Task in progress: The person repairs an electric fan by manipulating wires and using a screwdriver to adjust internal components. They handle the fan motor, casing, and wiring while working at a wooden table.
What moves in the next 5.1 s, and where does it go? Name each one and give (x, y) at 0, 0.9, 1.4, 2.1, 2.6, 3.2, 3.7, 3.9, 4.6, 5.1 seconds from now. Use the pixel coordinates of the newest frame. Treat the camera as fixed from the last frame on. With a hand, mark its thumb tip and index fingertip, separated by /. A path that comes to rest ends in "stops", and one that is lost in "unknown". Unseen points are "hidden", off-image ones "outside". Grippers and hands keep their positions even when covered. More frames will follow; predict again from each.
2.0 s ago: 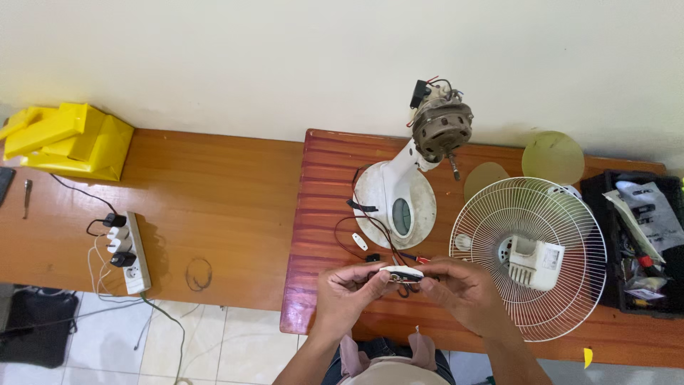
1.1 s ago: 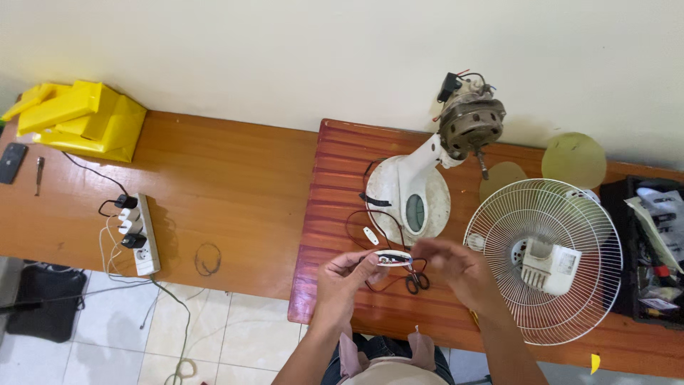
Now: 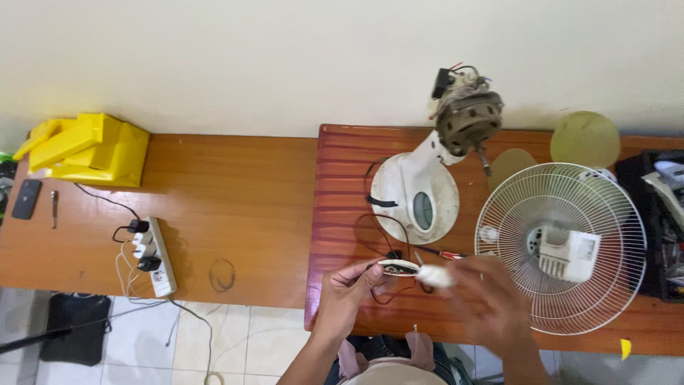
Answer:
white inline switch body with red-black cord: (399, 267) (426, 261) (425, 257) (426, 256) (430, 261) (431, 263) (438, 283) (440, 287) (440, 302) (444, 302)
white oval switch cover: (434, 277) (430, 269) (431, 267) (431, 266) (433, 273) (434, 275) (443, 295) (446, 300) (444, 316) (446, 318)
left hand: (377, 268)/(391, 265) (403, 264)/(419, 261) (410, 269)/(415, 255) (402, 261)/(417, 254) (407, 269)/(418, 257) (424, 290)/(419, 258) (413, 294)/(424, 276) (413, 299)/(425, 282) (413, 306)/(422, 292) (430, 319)/(422, 297)
right hand: (444, 284)/(450, 261) (443, 283)/(441, 255) (443, 281)/(441, 256) (443, 279)/(442, 253) (448, 282)/(447, 262) (447, 285)/(448, 261) (459, 299)/(459, 275) (458, 306)/(460, 280) (465, 315)/(468, 289) (477, 311)/(477, 291)

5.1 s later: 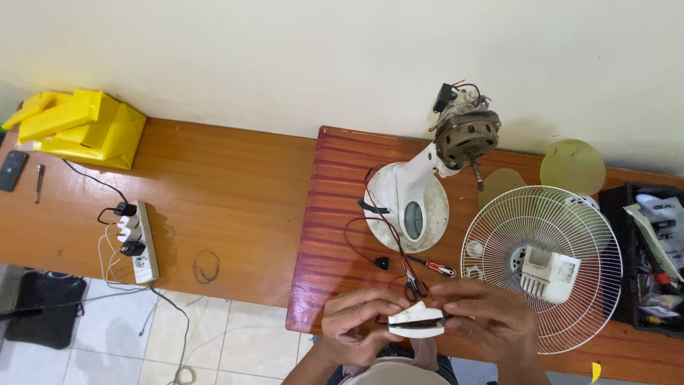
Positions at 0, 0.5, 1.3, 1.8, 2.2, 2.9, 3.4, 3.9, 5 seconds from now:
white inline switch body with red-black cord: (416, 314) (420, 295) (424, 307) (424, 311) (428, 308) (422, 321) (420, 319) (423, 317) (426, 318)
white oval switch cover: (417, 330) (421, 309) (421, 322) (424, 327) (427, 323) (428, 334) (430, 331) (433, 327) (426, 306)
left hand: (401, 331)/(395, 309) (410, 313)/(401, 287) (419, 331)/(405, 299) (421, 344)/(403, 309) (422, 340)/(408, 307) (429, 347)/(404, 320) (441, 360)/(413, 309) (440, 353)/(422, 311) (409, 312)/(411, 292)
right hand: (447, 326)/(448, 306) (449, 307)/(450, 285) (439, 326)/(438, 317) (442, 326)/(434, 317) (456, 323)/(434, 322) (446, 326)/(431, 311) (437, 326)/(430, 308) (438, 318)/(432, 303) (435, 318)/(443, 292)

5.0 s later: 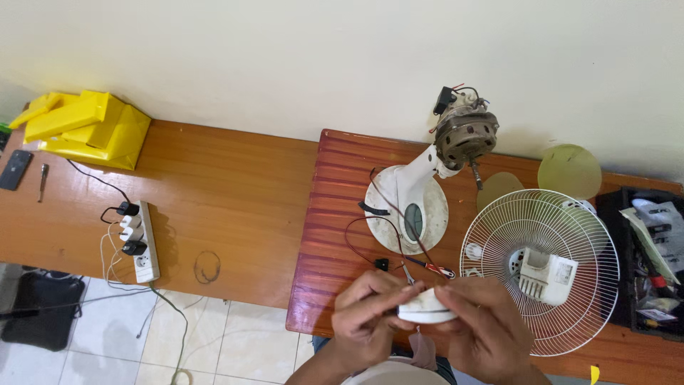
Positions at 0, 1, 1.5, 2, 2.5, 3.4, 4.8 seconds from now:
white inline switch body with red-black cord: (426, 315) (422, 299) (415, 307) (413, 307) (419, 314) (424, 317) (419, 347)
white oval switch cover: (426, 304) (423, 292) (417, 299) (415, 298) (421, 306) (427, 309) (421, 336)
left hand: (409, 310)/(411, 289) (395, 299)/(410, 277) (401, 309)/(402, 279) (388, 302)/(398, 279) (399, 307)/(403, 284) (403, 318)/(407, 295) (393, 327)/(407, 314)
right hand: (435, 315)/(443, 290) (434, 304)/(419, 272) (423, 324)/(425, 279) (438, 320)/(444, 280) (445, 321)/(451, 306) (436, 322)/(441, 311) (434, 338)/(442, 324)

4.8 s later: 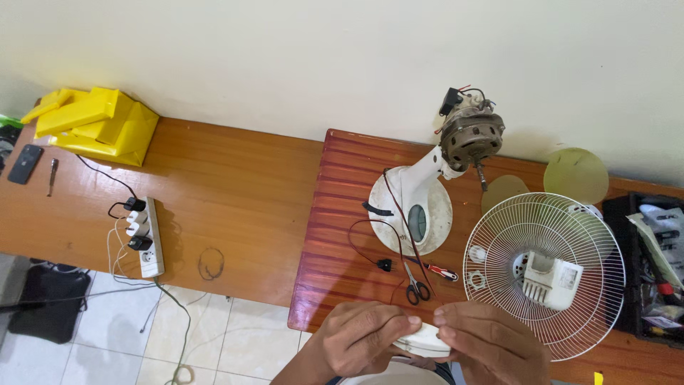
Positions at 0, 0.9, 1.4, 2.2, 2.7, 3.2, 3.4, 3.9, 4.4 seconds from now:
white inline switch body with red-black cord: (422, 348) (417, 343) (416, 333) (387, 337) (390, 343) (395, 353) (396, 353) (390, 344) (398, 308)
white oval switch cover: (424, 337) (419, 335) (418, 328) (390, 349) (395, 354) (399, 363) (400, 363) (394, 350) (398, 306)
left hand: (396, 328)/(410, 315) (399, 327)/(402, 318) (403, 342)/(411, 328) (395, 349)/(385, 322) (397, 373)/(385, 344) (399, 376)/(387, 355) (400, 374)/(389, 355) (369, 353)/(380, 344) (388, 334)/(365, 306)
right hand: (437, 340)/(445, 325) (449, 353)/(450, 325) (430, 347)/(418, 308) (405, 347)/(404, 331) (413, 344)/(413, 339) (411, 345)/(418, 341) (421, 346)/(417, 339) (412, 345)/(410, 325) (416, 319)/(412, 296)

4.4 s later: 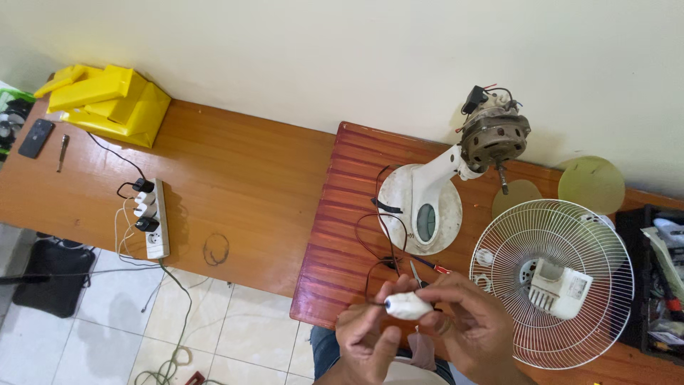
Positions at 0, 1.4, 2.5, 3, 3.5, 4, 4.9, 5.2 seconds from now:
white inline switch body with red-black cord: (408, 307) (389, 263) (434, 249) (433, 252) (435, 259) (426, 251) (392, 239) (394, 236)
white oval switch cover: (408, 305) (391, 262) (436, 250) (436, 252) (438, 259) (429, 251) (394, 238) (396, 235)
red-handled screwdriver: (436, 267) (436, 267) (436, 267) (436, 267) hidden hidden hidden (453, 273)
left hand: (397, 333)/(376, 303) (392, 264)/(392, 247) (440, 260)/(436, 229) (439, 263)/(437, 234) (439, 273)/(437, 241) (432, 262)/(428, 234) (398, 246)/(400, 226) (401, 245)/(400, 230)
right hand: (426, 319)/(423, 296) (442, 254)/(438, 252) (443, 257)/(447, 245) (446, 255)/(450, 249) (444, 265)/(451, 254) (433, 255)/(440, 245) (427, 270)/(426, 247) (460, 286)/(462, 273)

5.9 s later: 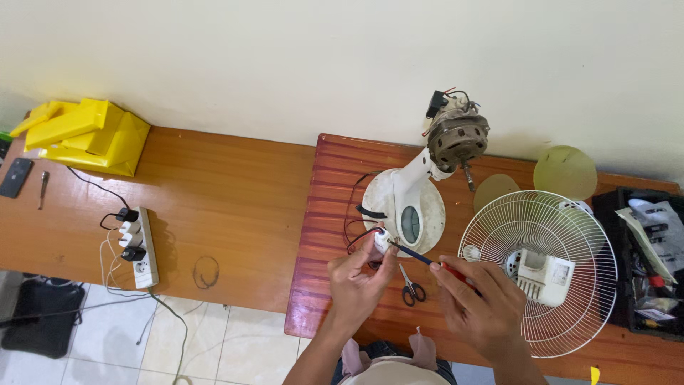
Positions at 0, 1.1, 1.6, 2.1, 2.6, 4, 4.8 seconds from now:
white inline switch body with red-black cord: (383, 242) (429, 219) (451, 223) (442, 221) (415, 209) (416, 212) (381, 203)
white oval switch cover: (385, 242) (432, 219) (454, 223) (445, 221) (419, 209) (420, 213) (383, 203)
red-handled screwdriver: (438, 267) (486, 252) (515, 251) (497, 250) (468, 232) (464, 246) (455, 263)
left hand: (394, 251)/(386, 232) (434, 223)/(429, 213) (459, 227)/(452, 205) (449, 227)/(440, 202) (423, 213)/(415, 198) (419, 215)/(414, 193) (396, 214)/(382, 189)
right hand: (441, 281)/(436, 263) (482, 259)/(496, 245) (507, 263)/(523, 243) (504, 260)/(492, 254) (471, 247)/(479, 231) (458, 253)/(459, 235) (464, 257)/(448, 261)

